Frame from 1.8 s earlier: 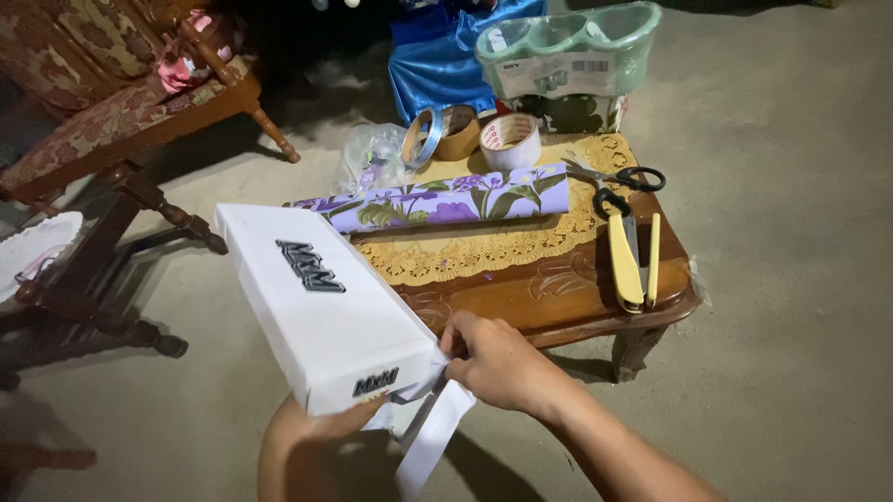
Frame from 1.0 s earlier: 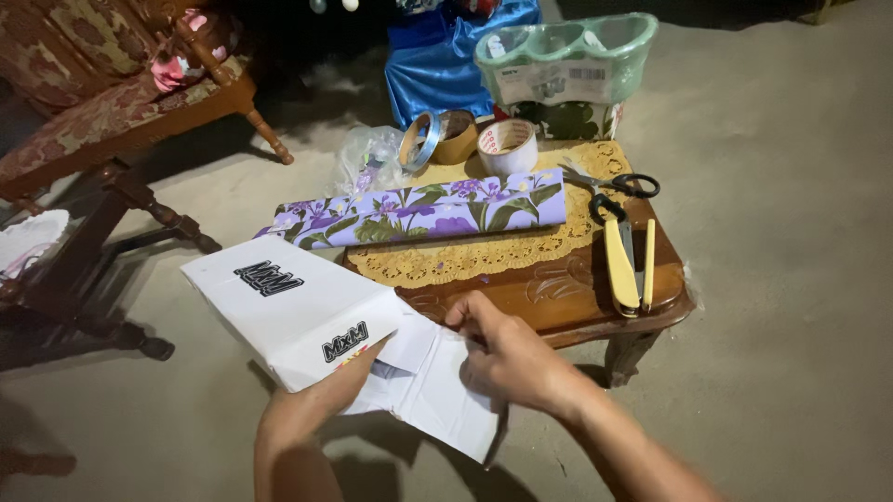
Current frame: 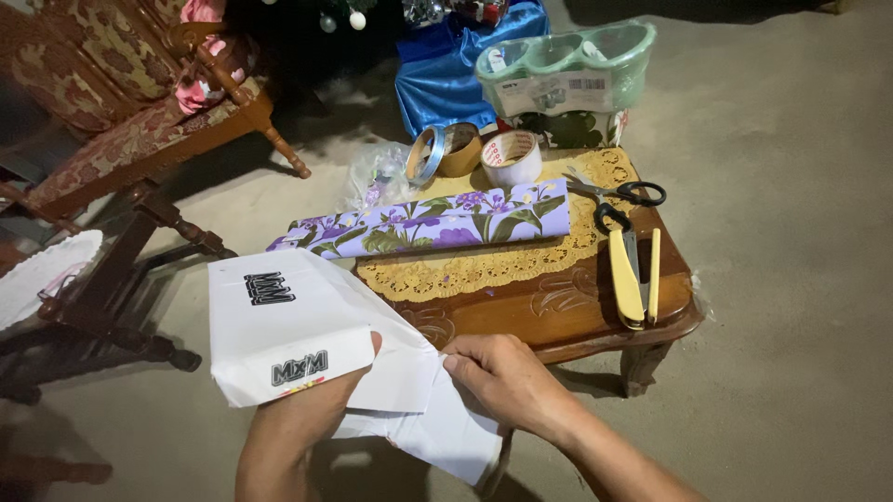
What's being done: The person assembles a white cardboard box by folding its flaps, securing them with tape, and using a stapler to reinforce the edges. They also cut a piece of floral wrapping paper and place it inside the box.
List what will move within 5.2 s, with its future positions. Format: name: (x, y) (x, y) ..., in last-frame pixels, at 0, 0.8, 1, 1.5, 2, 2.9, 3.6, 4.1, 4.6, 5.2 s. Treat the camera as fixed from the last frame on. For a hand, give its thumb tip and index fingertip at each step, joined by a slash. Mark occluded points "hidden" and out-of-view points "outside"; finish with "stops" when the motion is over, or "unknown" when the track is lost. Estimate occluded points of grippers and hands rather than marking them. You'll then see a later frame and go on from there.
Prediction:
white cardboard box: (335, 349) (331, 353) (332, 351) (342, 333) (332, 339) (337, 343) (332, 342) (332, 334) (340, 336) (343, 327)
black-handled scissors: (614, 199) (614, 199) (614, 199) (612, 195) (678, 154) (498, 348) (497, 344) (498, 353) (496, 358) (494, 344)
left hand: (374, 345)/(355, 331) (366, 343)/(347, 326) (377, 338)/(358, 320) (382, 330)/(366, 321) (380, 324)/(366, 322) (390, 317)/(391, 317) (403, 330)/(393, 329) (400, 336)/(397, 343) (403, 345)/(407, 343) (416, 320)/(411, 319)
right hand: (449, 361)/(444, 371) (463, 353)/(460, 363) (507, 331)/(497, 327) (612, 217)/(651, 188) (669, 190)/(733, 162) (534, 389)/(557, 318) (521, 368)/(544, 330) (536, 357)/(536, 346) (538, 362)/(537, 348) (538, 349)/(534, 337)

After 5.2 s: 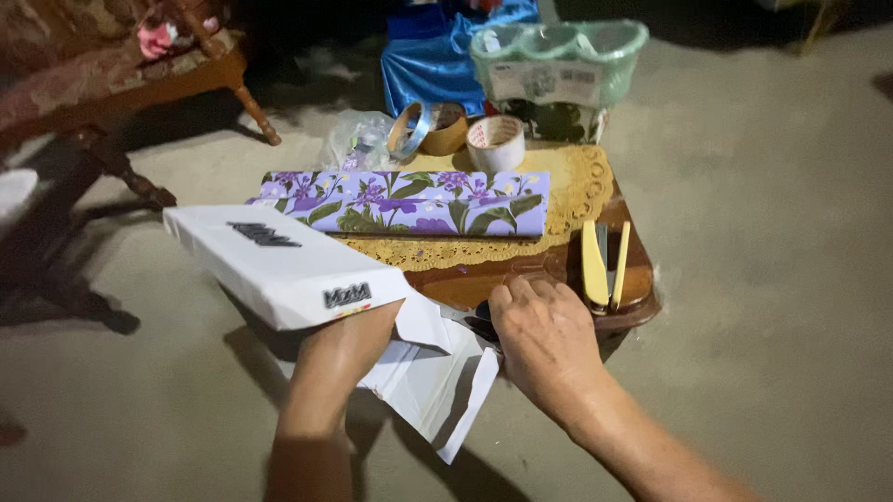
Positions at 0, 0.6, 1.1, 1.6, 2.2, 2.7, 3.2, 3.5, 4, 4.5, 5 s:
white cardboard box: (318, 296) (310, 287) (313, 282) (313, 277) (282, 280) (283, 260) (294, 258) (305, 257) (318, 254) (325, 260) (329, 259)
black-handled scissors: (474, 319) (490, 314) (603, 204) (575, 179) (569, 181) (562, 182) (558, 189) stops
left hand: (395, 294)/(388, 294) (398, 274)/(390, 286) (407, 258)/(405, 265) (452, 260)/(440, 249) (391, 253)/(394, 244) (378, 201)/(385, 194) (381, 192)/(361, 159) (404, 198)/(371, 203) (429, 236)/(397, 223) (417, 237)/(411, 218) (418, 238)/(411, 223)
right hand: (516, 329)/(513, 316) (525, 337)/(541, 289) (599, 224)/(648, 191) (586, 197)/(608, 184) (568, 196)/(594, 180) (565, 200)/(583, 185) (444, 259)/(442, 248) (466, 259)/(443, 222) (467, 261)/(439, 240) (434, 250)/(421, 226) (425, 256)/(410, 240)

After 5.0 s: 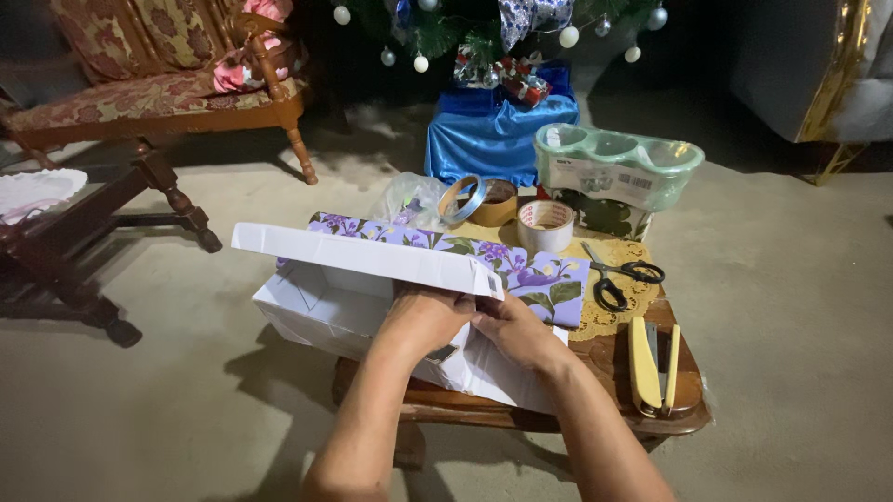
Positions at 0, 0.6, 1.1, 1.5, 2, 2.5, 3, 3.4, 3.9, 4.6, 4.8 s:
white cardboard box: (380, 301) (375, 297) (371, 305) (375, 308) (369, 311) (383, 286) stops
left hand: (472, 297)/(463, 281) (468, 289)/(454, 270) (467, 341)/(437, 319) (458, 344)/(458, 308) (462, 322)/(452, 295) (460, 319)/(443, 292) (455, 323)/(437, 320) (455, 319)/(436, 319) (458, 319)/(435, 319) (464, 321)/(442, 310) (470, 315)/(442, 317)
right hand: (469, 315)/(456, 296) (470, 306)/(463, 290) (474, 301)/(473, 284) (480, 300)/(475, 281) (477, 301)/(478, 289) (500, 265)/(502, 263) (500, 252)/(495, 240) (501, 265)/(498, 232) (493, 315)/(490, 314) (457, 372)/(472, 307) (457, 367)/(475, 305)

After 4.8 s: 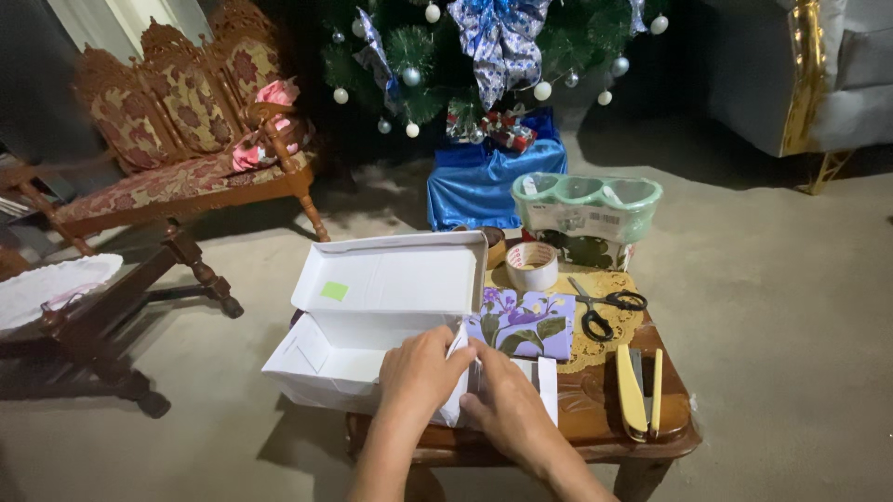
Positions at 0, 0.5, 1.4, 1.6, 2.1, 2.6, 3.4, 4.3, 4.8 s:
left hand: (473, 350)/(448, 354) (432, 266)/(425, 254) (461, 224)/(457, 239) (464, 223)/(462, 238) (465, 222)/(463, 239) (454, 243)/(454, 223) (458, 231)/(453, 243) (451, 236)/(442, 230) (446, 232)/(444, 222)
right hand: (465, 400)/(476, 340) (481, 281)/(505, 256) (483, 275)/(483, 240) (482, 264)/(484, 242) (482, 244)/(488, 235) (477, 243)/(488, 235) (478, 248)/(479, 233) (478, 255)/(482, 234) (477, 258)/(479, 233)

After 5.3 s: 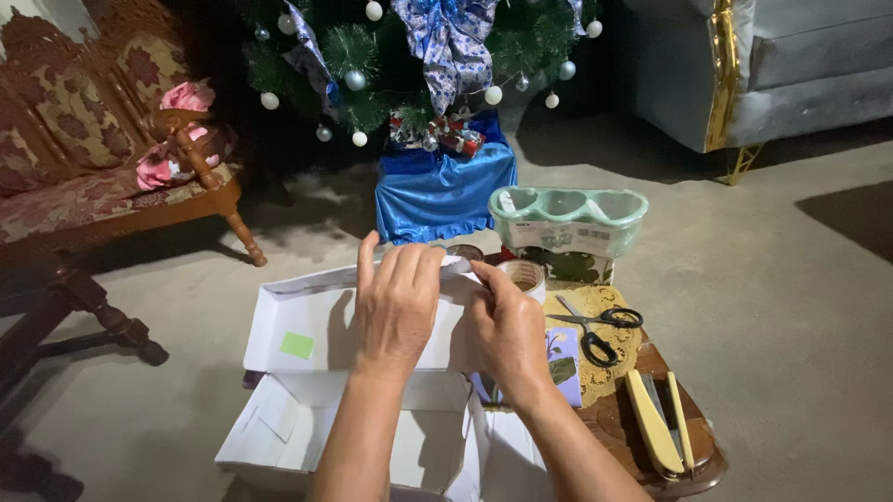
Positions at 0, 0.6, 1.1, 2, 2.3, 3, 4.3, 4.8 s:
white cardboard box: (377, 374) (368, 380) (371, 377) (373, 378) (373, 378) (380, 378) (416, 394) (423, 406)
left hand: (435, 266)/(435, 251) (430, 260)/(430, 257) (431, 268)/(425, 254) (406, 279)/(413, 252) (417, 284)/(424, 261) (426, 280)/(443, 262) (408, 356)/(422, 317) (414, 380)/(425, 345)
right hand: (479, 293)/(476, 265) (481, 298)/(481, 271) (481, 294)/(482, 271) (483, 302)/(482, 290) (474, 305)/(481, 289) (477, 308)/(482, 303) (492, 362)/(486, 345) (510, 389)/(500, 373)

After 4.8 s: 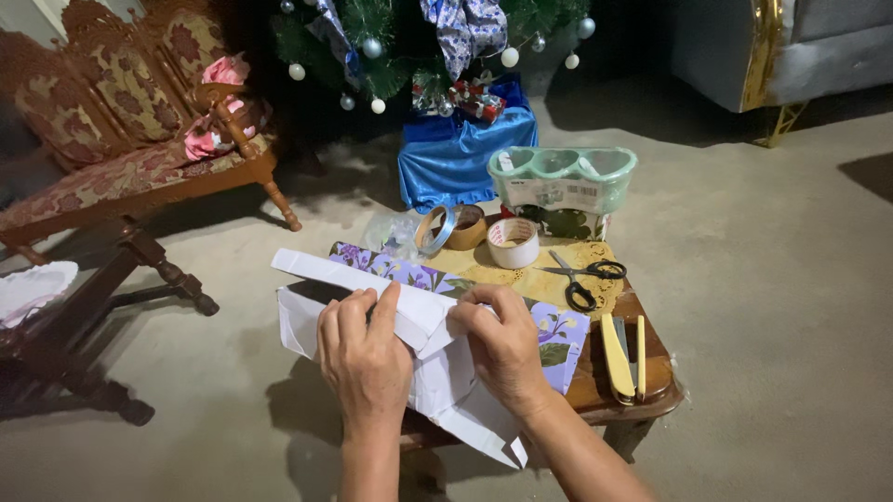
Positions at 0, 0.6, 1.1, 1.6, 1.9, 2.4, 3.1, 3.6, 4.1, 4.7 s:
black-handled scissors: (580, 276) (580, 276) (580, 276) (576, 274) (577, 275) (576, 274) (525, 365) (521, 410) (515, 400) (497, 388)
left hand: (384, 317)/(392, 286) (385, 326)/(391, 291) (387, 324)/(388, 299) (394, 327)/(385, 319) (400, 332)/(393, 326) (400, 338)/(391, 330) (398, 352)/(388, 350) (391, 363)/(393, 358) (403, 358)/(390, 358) (403, 370)/(401, 362)
right hand: (473, 329)/(459, 312) (476, 333)/(462, 321) (505, 338)/(481, 315) (588, 288)/(608, 276) (594, 285)/(609, 279) (589, 294)/(606, 266) (521, 365)/(519, 364) (535, 417)/(547, 466) (528, 405)/(557, 466) (506, 395)/(533, 443)

